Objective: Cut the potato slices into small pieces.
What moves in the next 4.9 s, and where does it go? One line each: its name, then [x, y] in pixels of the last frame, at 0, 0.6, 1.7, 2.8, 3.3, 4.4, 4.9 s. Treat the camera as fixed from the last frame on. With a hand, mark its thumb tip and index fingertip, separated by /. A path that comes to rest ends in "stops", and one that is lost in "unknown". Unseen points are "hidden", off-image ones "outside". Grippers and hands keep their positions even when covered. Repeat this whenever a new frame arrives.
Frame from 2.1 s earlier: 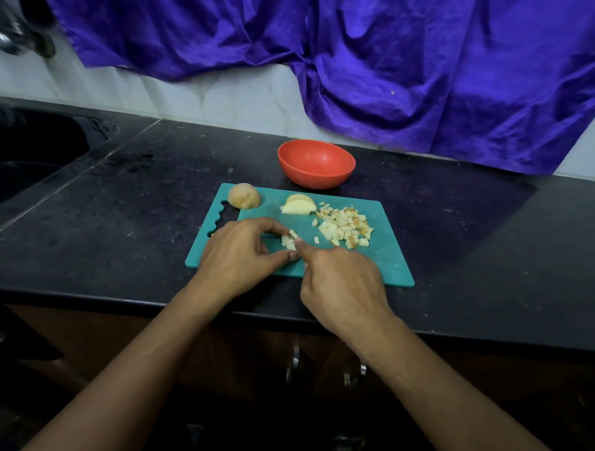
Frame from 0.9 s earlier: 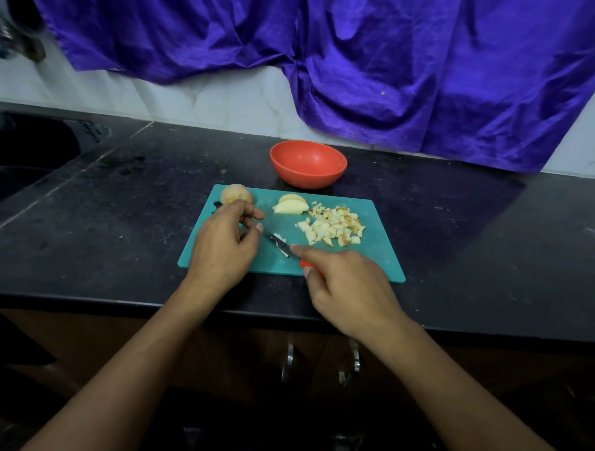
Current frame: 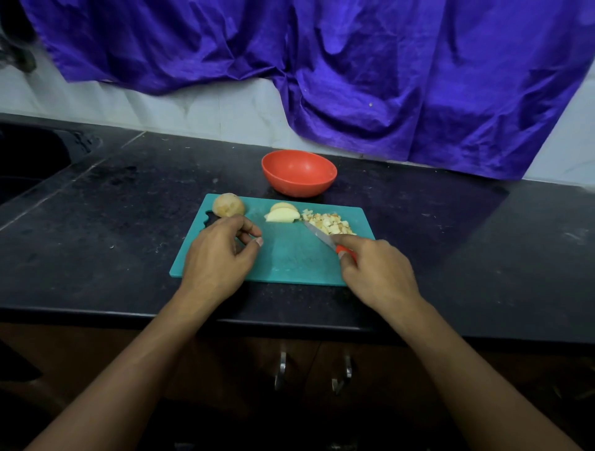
small knife with orange handle: [336, 246] [324, 251] [328, 239] [307, 251] [296, 249] [304, 256] [304, 260]
potato slice: [282, 216] [282, 216] [287, 222] [278, 246] stops
left hand: [258, 238]/[258, 235] [259, 239]/[259, 236] [282, 227]/[277, 215] [283, 254]/[273, 246] [279, 251]/[272, 249] stops
right hand: [341, 245]/[331, 226] [335, 255]/[319, 233] [334, 244]/[329, 221] [312, 254]/[298, 226] [305, 261]/[292, 227] [306, 260]/[296, 232] [307, 264]/[294, 236]

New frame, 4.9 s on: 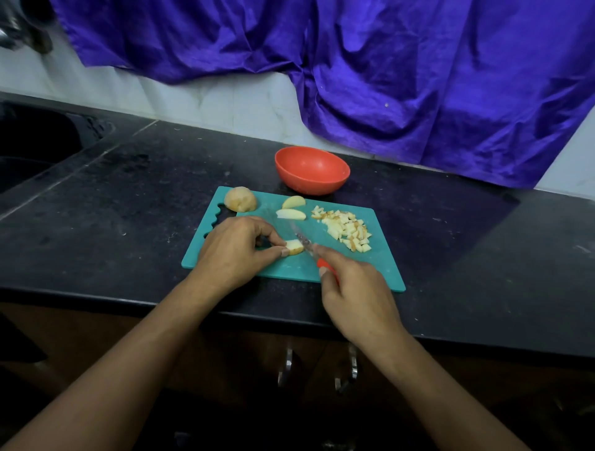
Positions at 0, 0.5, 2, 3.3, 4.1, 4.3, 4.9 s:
small knife with orange handle: [317, 259] [307, 257] [304, 264] [343, 246] [338, 248] [336, 249] [330, 260]
left hand: [289, 249]/[284, 245] [289, 248]/[284, 245] [279, 248]/[279, 243] [313, 255]/[313, 242] [285, 264]/[295, 235] [294, 259]/[293, 233] [291, 251]/[282, 224]
right hand: [320, 263]/[308, 234] [316, 270]/[304, 237] [310, 275]/[298, 243] [346, 253]/[341, 228] [343, 255]/[337, 231] [340, 256]/[335, 230] [331, 262]/[326, 235]

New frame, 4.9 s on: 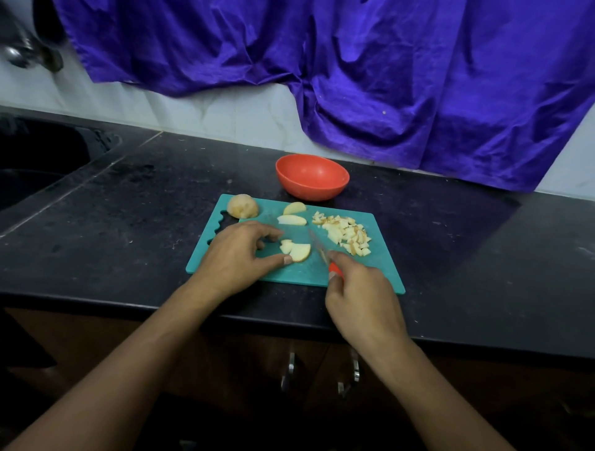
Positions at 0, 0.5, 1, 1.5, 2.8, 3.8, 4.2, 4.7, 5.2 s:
small knife with orange handle: [330, 264] [315, 262] [314, 260] [305, 255] [331, 261] [320, 263] [326, 260] [348, 257] [346, 244]
potato slice: [297, 251] [294, 253] [294, 251] [293, 252] [296, 252] [296, 255] [295, 255] [337, 236] [338, 239]
left hand: [291, 256]/[283, 230] [284, 248]/[287, 237] [303, 262]/[289, 231] [300, 261]/[284, 230] [301, 259]/[285, 235] [300, 248]/[296, 224] [276, 232]/[280, 216] [270, 234]/[278, 227] [293, 223]/[291, 209]
right hand: [330, 266]/[326, 240] [316, 264]/[309, 236] [315, 264]/[308, 232] [309, 270]/[303, 235] [333, 263]/[325, 240] [325, 269]/[314, 239] [329, 267]/[317, 239] [353, 260]/[343, 235] [350, 251]/[344, 223]

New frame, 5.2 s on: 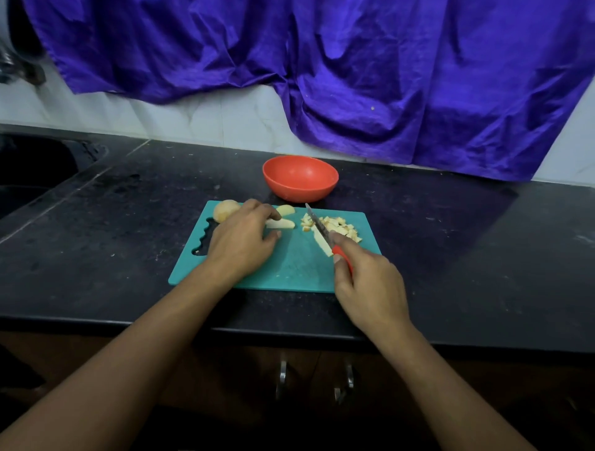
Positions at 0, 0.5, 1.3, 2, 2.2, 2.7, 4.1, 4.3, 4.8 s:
small knife with orange handle: [334, 246] [347, 240] [361, 236] stops
potato slice: [281, 224] [285, 238] hidden hidden hidden [283, 253] hidden hidden hidden
left hand: [279, 227]/[277, 213] [282, 237]/[279, 230] [337, 255]/[327, 227] [334, 254]/[328, 236] [328, 246]/[329, 236] [328, 229]/[334, 222] [323, 230]/[330, 229] [322, 234]/[333, 224] [317, 233]/[330, 228]
right hand: [338, 254]/[331, 225] [349, 250]/[346, 223] [362, 241]/[361, 222] stops

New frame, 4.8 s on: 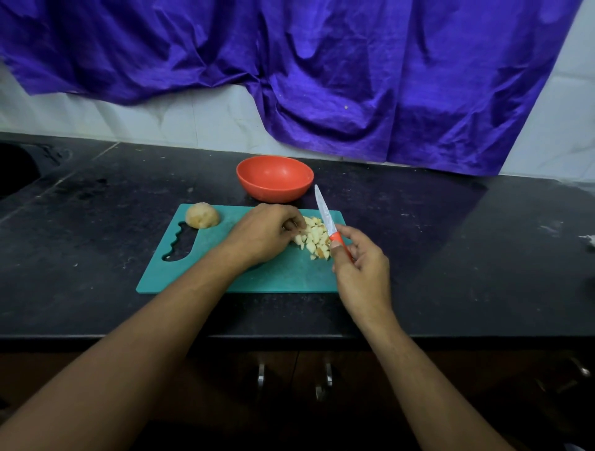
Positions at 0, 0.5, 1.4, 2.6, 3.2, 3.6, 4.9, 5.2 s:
small knife with orange handle: [334, 234] [331, 236] [303, 251] [276, 260] [276, 272] [259, 265] [272, 278] [296, 265]
left hand: [292, 234]/[304, 228] [260, 257]/[259, 242] [249, 254]/[249, 246] [247, 257]/[245, 254] [246, 257]/[242, 257] [247, 257]/[241, 258] [240, 259]/[237, 258] [238, 263]/[240, 256]
right hand: [337, 242]/[335, 223] [333, 243]/[332, 223] [308, 257]/[300, 246] [278, 261]/[264, 235] [278, 274]/[263, 247] [261, 265]/[246, 238] [274, 279]/[259, 253] [296, 263]/[283, 239]

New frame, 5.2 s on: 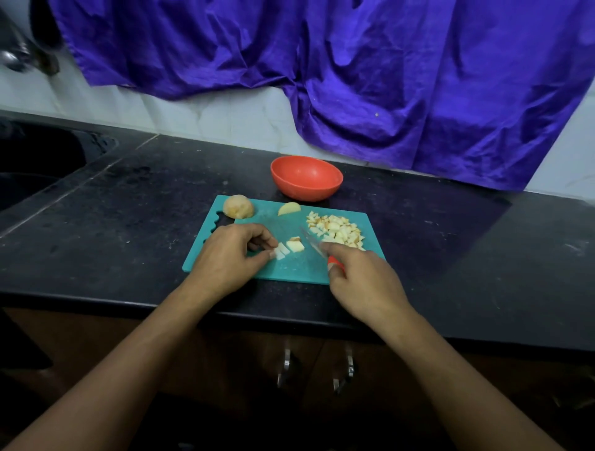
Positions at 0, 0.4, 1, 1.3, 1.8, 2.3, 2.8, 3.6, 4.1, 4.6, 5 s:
small knife with orange handle: [328, 259] [311, 251] [305, 244] [314, 245] [295, 235] [291, 229] [291, 233] [305, 250] [294, 254] [310, 259] [318, 249]
left hand: [274, 252]/[276, 246] [279, 251]/[278, 225] [286, 254]/[281, 232] [279, 247]/[285, 227] [273, 242]/[282, 233] [270, 246]/[279, 238] [276, 244]/[280, 238] [292, 247]/[286, 232] [287, 247]/[281, 234] [288, 247]/[279, 232] [271, 234]/[276, 225]
right hand: [329, 257]/[317, 233] [319, 257]/[301, 233] [314, 247]/[292, 226] [303, 256]/[308, 228] [288, 252]/[300, 252] [287, 247]/[291, 245] [280, 252]/[294, 246] [307, 249]/[298, 232] [294, 255]/[287, 235] [313, 264]/[305, 234] [320, 249]/[312, 229]

